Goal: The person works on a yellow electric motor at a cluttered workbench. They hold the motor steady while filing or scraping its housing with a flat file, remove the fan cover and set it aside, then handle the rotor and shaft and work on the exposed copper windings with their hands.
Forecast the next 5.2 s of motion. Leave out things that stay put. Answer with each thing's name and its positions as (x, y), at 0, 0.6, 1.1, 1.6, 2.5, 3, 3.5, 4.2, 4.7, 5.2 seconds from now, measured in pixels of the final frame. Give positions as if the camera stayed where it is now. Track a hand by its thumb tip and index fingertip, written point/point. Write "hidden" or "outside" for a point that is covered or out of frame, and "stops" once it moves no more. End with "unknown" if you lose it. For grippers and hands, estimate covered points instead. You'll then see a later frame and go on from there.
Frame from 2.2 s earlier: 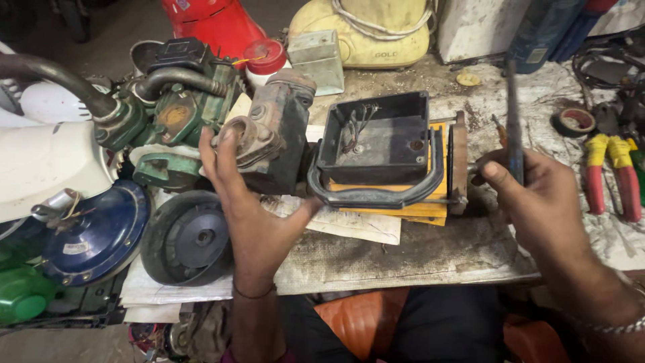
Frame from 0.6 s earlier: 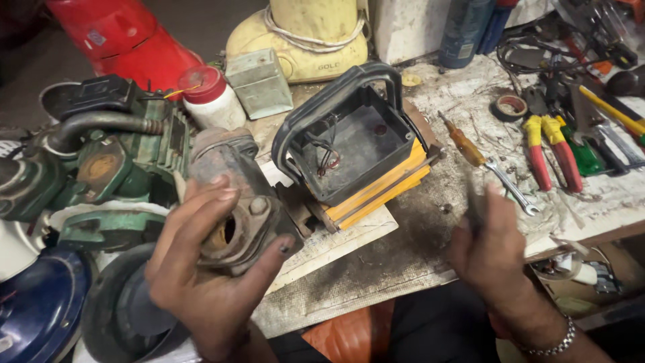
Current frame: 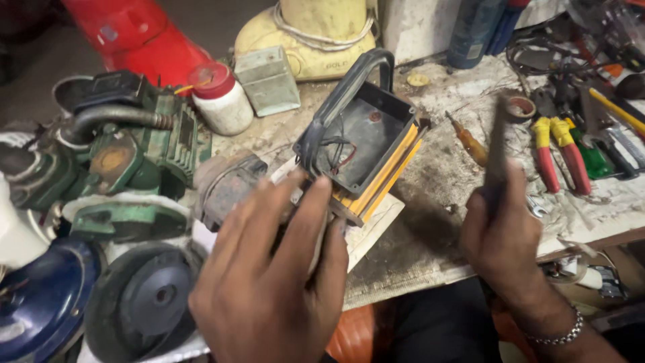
yellow electric motor with pump head and black terminal box: (338, 171) (355, 151) (329, 141) (323, 142) (352, 158) (352, 163) (333, 167) (366, 144) (429, 106) (360, 118)
flat metal file: (497, 156) (432, 140) (482, 159) (482, 179) (501, 110) (507, 133) (519, 175) stops
round rusty motor end cover: hidden hidden (399, 87) (401, 98) (446, 153) stops
stained white paper sheet: (358, 230) (358, 230) (358, 230) (358, 230) (358, 230) (358, 230) (358, 230) (286, 231) (311, 194) (318, 201)
left hand: (340, 229)/(317, 183) (346, 137)/(312, 117) (288, 106)/(262, 93) (290, 110)/(266, 97) (340, 152)/(309, 145) (342, 170)/(303, 169) (209, 167)/(199, 144) (299, 285)/(258, 256) (304, 240)/(293, 199) (275, 209)/(251, 168)
right hand: (472, 193)/(510, 158) (450, 191)/(459, 156) (458, 181)/(475, 146) (451, 166)/(469, 130) (509, 149)/(526, 123) (403, 190)/(377, 78) (397, 191)/(348, 101) (420, 176)/(378, 96) (459, 150)/(427, 63) (391, 152)/(362, 70)

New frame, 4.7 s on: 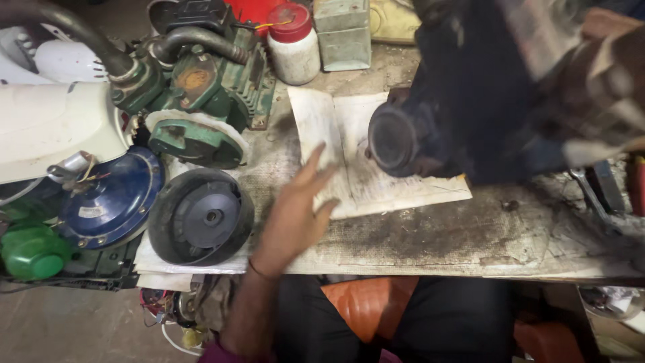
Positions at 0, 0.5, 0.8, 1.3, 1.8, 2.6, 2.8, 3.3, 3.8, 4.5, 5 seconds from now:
yellow electric motor with pump head and black terminal box: (514, 91) (434, 88) (385, 114) (367, 105) stops
round rusty motor end cover: (526, 141) (526, 141) (526, 141) (526, 141) (520, 132) (516, 125) (522, 145) (510, 263) (441, 290) (417, 225) (425, 209)
stained white paper sheet: (363, 156) (367, 165) (360, 187) stops
left hand: (341, 203)/(340, 160) (318, 168)/(305, 123) (320, 191)/(307, 139) (320, 117)/(285, 85) (311, 121)/(263, 67) (320, 180)/(249, 145) (354, 214)/(318, 184) (498, 340)/(448, 205) outside/(396, 226) (456, 310)/(374, 175) (451, 283)/(381, 166)
right hand: (533, 146)/(527, 41) (455, 133)/(448, 37) (407, 157)/(402, 50) (354, 117)/(386, 61) (416, 88)/(440, 14) (491, 162)/(547, 90) (496, 183)/(557, 107) (515, 331)/(566, 203) outside/(511, 226) (510, 191)/(493, 206) (520, 187)/(510, 213)

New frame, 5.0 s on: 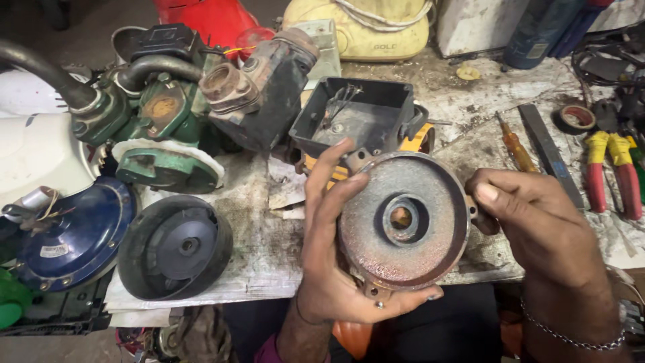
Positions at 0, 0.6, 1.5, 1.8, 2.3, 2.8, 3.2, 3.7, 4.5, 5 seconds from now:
round rusty motor end cover: (404, 220) (434, 223) (453, 219) (450, 216) (453, 213) (454, 212) (457, 214) (415, 206) (379, 181) (376, 182)
left hand: (434, 293)/(357, 183) (471, 287)/(391, 209) (381, 218)/(377, 196) (372, 212)/(337, 162) (371, 215)/(328, 162) (372, 215)/(332, 162) (378, 219)/(332, 165) (368, 233)/(367, 176) (348, 220)/(326, 171) (347, 224)/(329, 173)
right hand: (491, 192)/(485, 217) (415, 319)/(460, 149) (426, 284)/(466, 150) (430, 277)/(463, 145) (432, 274)/(467, 145) (432, 274)/(465, 148) (431, 279)/(467, 149) (429, 282)/(506, 136) (456, 204)/(452, 191) (451, 205)/(444, 194)

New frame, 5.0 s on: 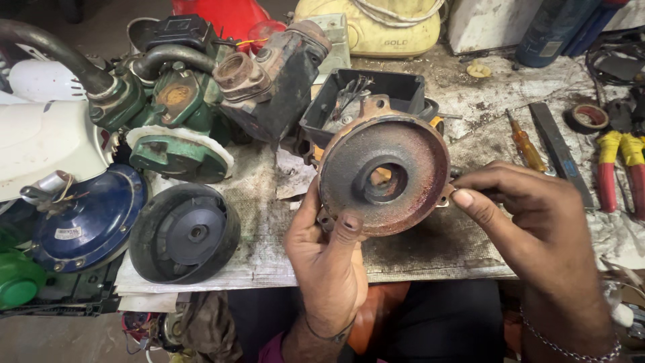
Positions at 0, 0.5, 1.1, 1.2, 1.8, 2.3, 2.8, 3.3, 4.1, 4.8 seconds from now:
yellow electric motor with pump head and black terminal box: (338, 109) (338, 109) (338, 109) (338, 109) (338, 109) (338, 109) (338, 109) (356, 122) stops
round rusty motor end cover: (383, 175) (384, 174) (151, 206) (137, 214) (179, 222) (186, 224) stops
left hand: (353, 215)/(337, 165) (344, 201)/(339, 158) (132, 230)/(101, 211) (112, 233)/(76, 226) (142, 225)/(124, 209) (156, 210)/(151, 203) (414, 221)/(382, 149) (391, 210)/(370, 153) (390, 210)/(367, 153) (401, 212)/(358, 154)
right hand: (457, 201)/(451, 190) (456, 192)/(451, 186) (446, 197)/(456, 159) (433, 195)/(451, 154) (445, 180)/(461, 143) (441, 180)/(454, 144) (432, 200)/(448, 155) (425, 206)/(445, 146) (418, 186)/(438, 168) (411, 213)/(436, 163)

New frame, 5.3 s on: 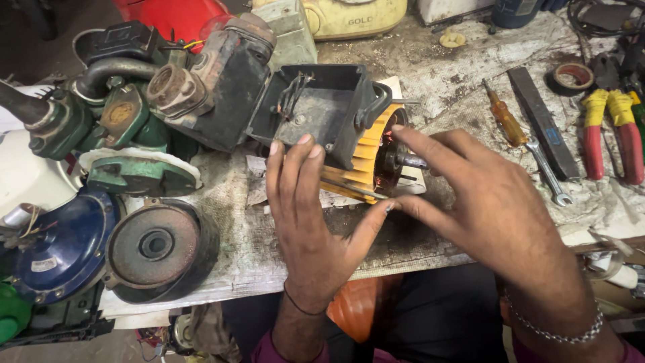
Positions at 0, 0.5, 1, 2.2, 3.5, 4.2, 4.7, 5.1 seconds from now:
yellow electric motor with pump head and black terminal box: (297, 121) (289, 132) (285, 128) (284, 129) (287, 126) (291, 121) (283, 129) (285, 134)
left hand: (387, 203)/(317, 148) (376, 210)/(301, 165) (374, 215)/(300, 167) (377, 213)/(304, 164) (385, 212)/(314, 153) (389, 209)/(319, 149) (371, 211)/(300, 172) (328, 194)/(291, 178)
right hand: (399, 209)/(403, 133) (395, 241)/(373, 157) (395, 237)/(375, 154) (394, 240)/(377, 155) (392, 221)/(386, 132) (391, 226)/(384, 142) (394, 200)/(416, 140) (406, 202)/(421, 173)

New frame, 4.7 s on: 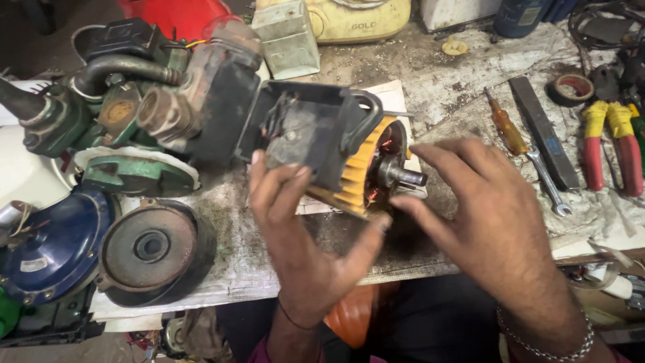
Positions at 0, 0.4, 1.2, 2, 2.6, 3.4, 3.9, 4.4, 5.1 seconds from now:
yellow electric motor with pump head and black terminal box: (287, 133) (284, 140) (282, 140) (292, 131) (318, 122) (333, 127) (322, 133) stops
left hand: (371, 217)/(302, 176) (328, 199)/(292, 183) (328, 198)/(291, 181) (346, 199)/(315, 164) (372, 203)/(339, 152) (368, 211)/(289, 128) (328, 215)/(293, 133) (342, 214)/(296, 135) (353, 203)/(285, 141)
right hand: (394, 207)/(417, 147) (406, 209)/(421, 180) (422, 207)/(435, 192) (419, 190)/(438, 184) (433, 202)/(461, 194) (408, 279)/(419, 225) (371, 310)/(376, 242) (378, 314)/(386, 239) (382, 310)/(388, 237)

